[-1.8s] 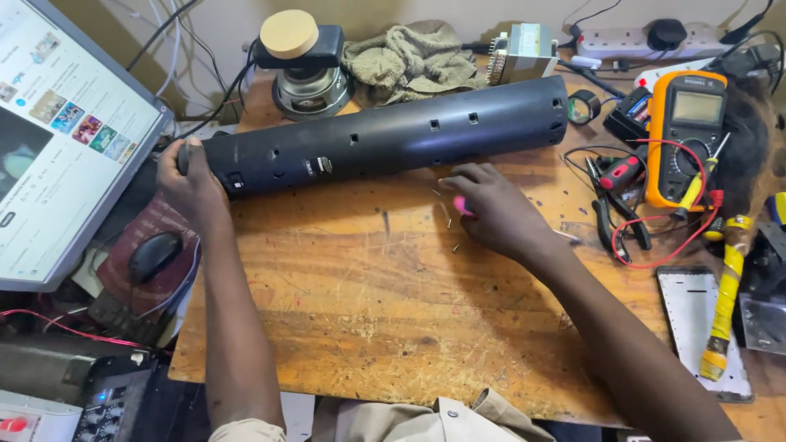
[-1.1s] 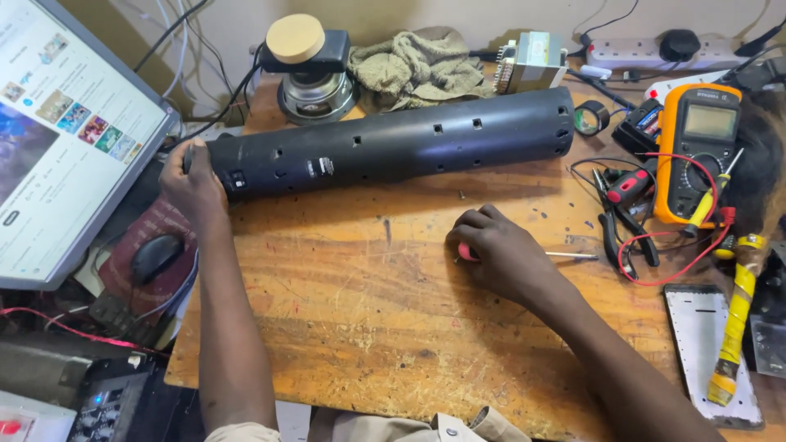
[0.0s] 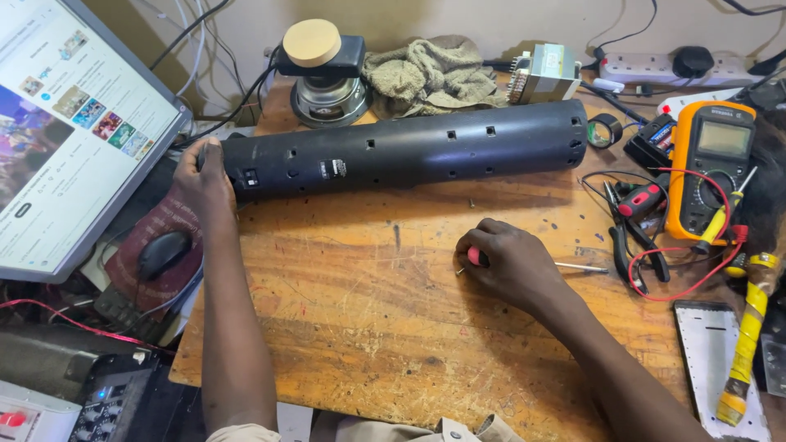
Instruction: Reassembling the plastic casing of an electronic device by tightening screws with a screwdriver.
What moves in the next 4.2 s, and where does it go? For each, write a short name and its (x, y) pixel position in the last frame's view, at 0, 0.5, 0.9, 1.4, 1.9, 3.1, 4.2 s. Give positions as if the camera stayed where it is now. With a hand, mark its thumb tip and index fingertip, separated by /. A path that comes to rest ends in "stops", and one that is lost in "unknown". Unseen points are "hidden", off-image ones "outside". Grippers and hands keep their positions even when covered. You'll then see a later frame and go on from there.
pink and black screwdriver: (491, 258) (492, 258) (489, 259) (491, 257) (496, 258) (527, 235) (523, 241)
right hand: (466, 262)/(466, 254) (463, 262)/(464, 252) (459, 267)/(466, 254) (459, 262)/(464, 252) (467, 263)/(472, 253) (504, 239)/(503, 207) (506, 239)/(498, 193)

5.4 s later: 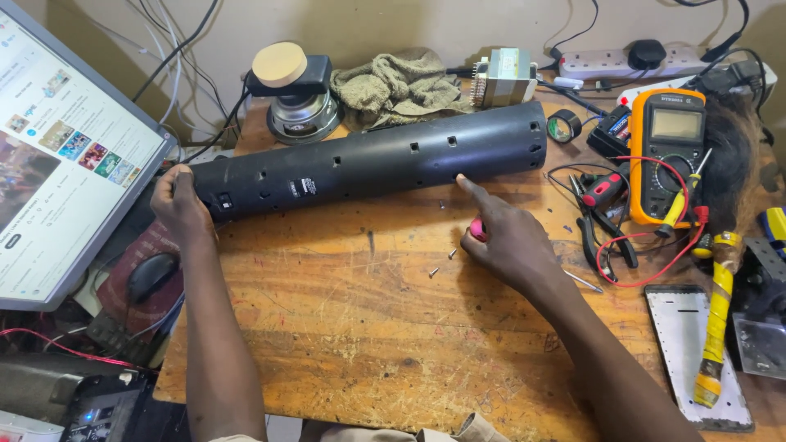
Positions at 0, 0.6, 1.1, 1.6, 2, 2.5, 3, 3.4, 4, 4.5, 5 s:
pink and black screwdriver: (488, 235) (487, 235) (486, 236) (488, 236) (486, 234) (486, 237) (484, 236) (484, 235) (542, 195) (558, 195) (560, 202)
left hand: (185, 170)/(186, 165) (187, 169)/(188, 164) (186, 167)/(185, 163) (186, 168)/(183, 163) (185, 166)/(185, 162) (186, 166)/(186, 161) (186, 165)/(185, 161) (186, 164)/(185, 160) (188, 167)/(191, 169) (185, 163)/(181, 186) (185, 160)/(175, 189)
right hand: (472, 236)/(461, 180) (469, 242)/(464, 184) (465, 240)/(457, 204) (471, 240)/(464, 213) (468, 241)/(460, 215) (466, 241)/(460, 220) (469, 242)/(461, 219) (469, 241)/(462, 220) (522, 201)/(550, 166) (537, 206)/(550, 165) (539, 219)/(544, 164)

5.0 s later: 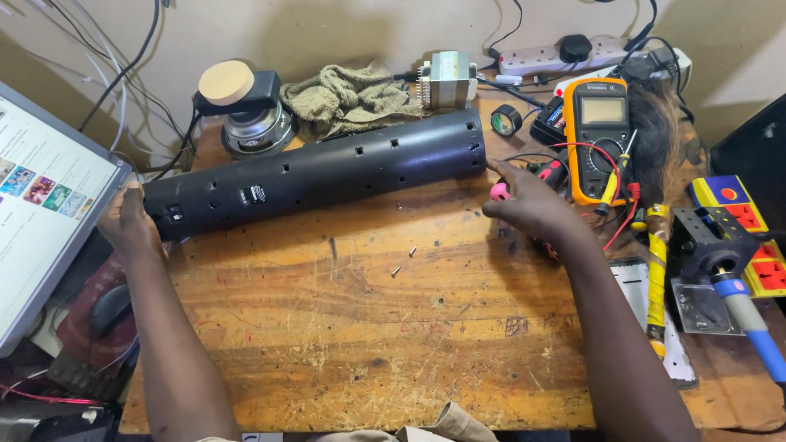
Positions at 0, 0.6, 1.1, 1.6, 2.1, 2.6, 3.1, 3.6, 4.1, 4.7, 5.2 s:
pink and black screwdriver: (504, 193) (498, 207) (499, 209) (499, 209) (500, 208) (498, 208) (531, 170) (526, 57) (477, 62) (475, 98) (474, 103)
small silver screw: hidden hidden hidden hidden hidden hidden (470, 219) (470, 238) stops
left hand: (136, 185)/(127, 215) (136, 187)/(140, 187) (137, 185)/(124, 218) (135, 187)/(129, 218) (132, 192)/(134, 186) (132, 191)/(135, 200) (134, 187)/(133, 206) (146, 180)/(140, 207) (147, 181)/(136, 210) (144, 183)/(132, 211) (134, 197)/(129, 214)
right hand: (484, 210)/(486, 158) (487, 224)/(478, 173) (492, 228)/(489, 167) (493, 226)/(493, 196) (495, 227)/(491, 170) (491, 225)/(495, 184) (514, 183)/(504, 162) (513, 45)/(530, 29) (465, 75)/(474, 44) (468, 122)/(469, 85) (463, 119)/(477, 81)

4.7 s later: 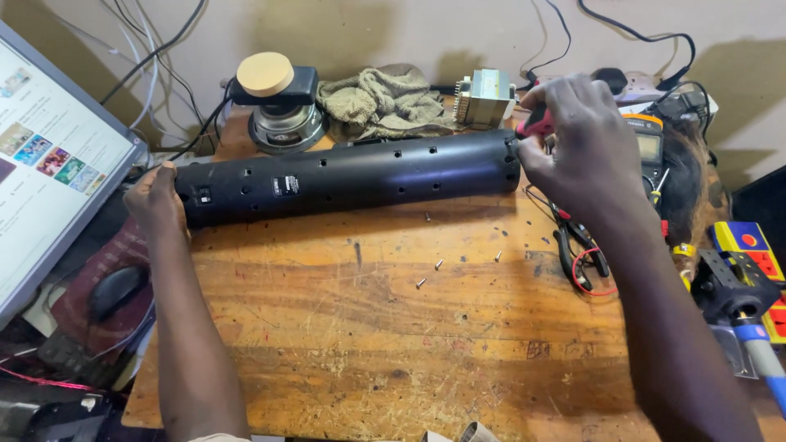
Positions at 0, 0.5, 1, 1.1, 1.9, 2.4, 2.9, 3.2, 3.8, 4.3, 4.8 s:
pink and black screwdriver: (536, 123) (532, 126) (546, 135) (545, 137) (533, 141) (545, 147) (589, 182) (565, 184) (549, 188) (534, 183) (527, 199)
left hand: (170, 166)/(157, 194) (159, 180)/(154, 197) (160, 180)/(157, 195) (161, 177)/(164, 186) (154, 178)/(159, 175) (157, 174)/(156, 167) (156, 173)/(162, 170) (157, 174)/(165, 176) (160, 178)/(163, 188) stops
right hand: (524, 145)/(531, 109) (520, 141)/(537, 105) (520, 130)/(556, 116) (522, 144)/(558, 116) (522, 150)/(558, 112) (533, 135)/(563, 119) (585, 168)/(627, 153) (556, 179)/(590, 164) (533, 169)/(570, 169) (521, 189)/(556, 164) (539, 176)/(554, 183)

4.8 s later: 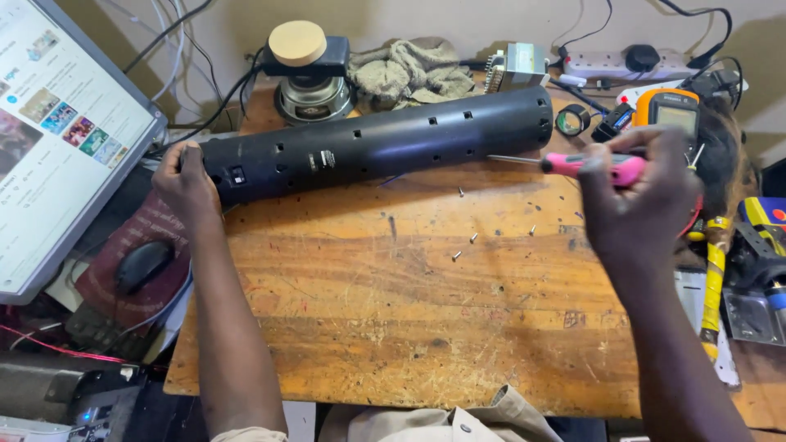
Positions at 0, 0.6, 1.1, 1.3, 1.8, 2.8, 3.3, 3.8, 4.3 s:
pink and black screwdriver: (587, 166) (496, 162) (500, 159) (500, 166) (490, 166) (587, 175) (583, 174) (523, 166) (474, 150)
left hand: (191, 147)/(197, 159) (190, 152)/(196, 144) (185, 152)/(189, 143) (185, 150)/(186, 142) (184, 148)/(180, 139) (186, 144)/(187, 161) (179, 151)/(185, 147) stops
right hand: (603, 142)/(618, 148) (490, 165)/(501, 136) (495, 174)/(506, 141) (486, 156)/(508, 140) (495, 185)/(488, 161) (605, 155)/(606, 167) (594, 162)/(599, 164) (517, 166)/(536, 153) (473, 156)/(486, 147)

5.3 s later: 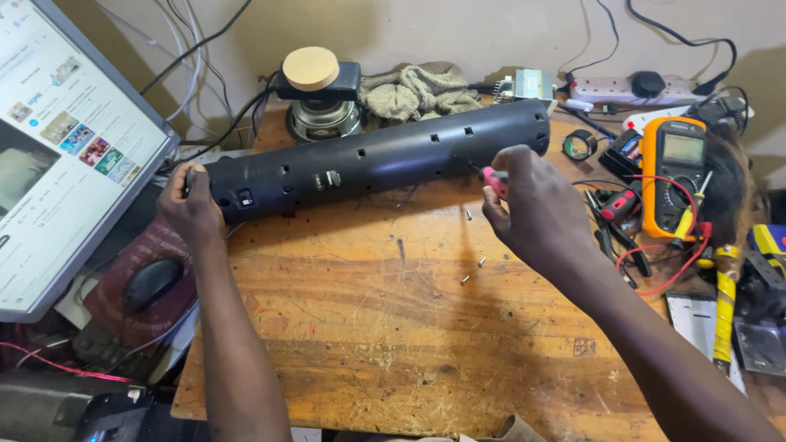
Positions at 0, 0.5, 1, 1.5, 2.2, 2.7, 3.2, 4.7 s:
pink and black screwdriver: (495, 180) (544, 167) (548, 195) (480, 206) (567, 154) (577, 156) stops
left hand: (200, 171)/(197, 165) (201, 170)/(205, 172) (196, 169)/(198, 164) (198, 164)/(205, 164) (192, 169)/(197, 166) (196, 168)/(201, 181) (196, 170)/(194, 163) (196, 170)/(190, 163)
right hand: (492, 189)/(500, 163) (538, 177)/(551, 158) (531, 214)/(537, 195) (471, 220)/(483, 213) (534, 163)/(554, 143) (542, 163)/(557, 149) (544, 162)/(559, 152) (546, 168)/(553, 159)

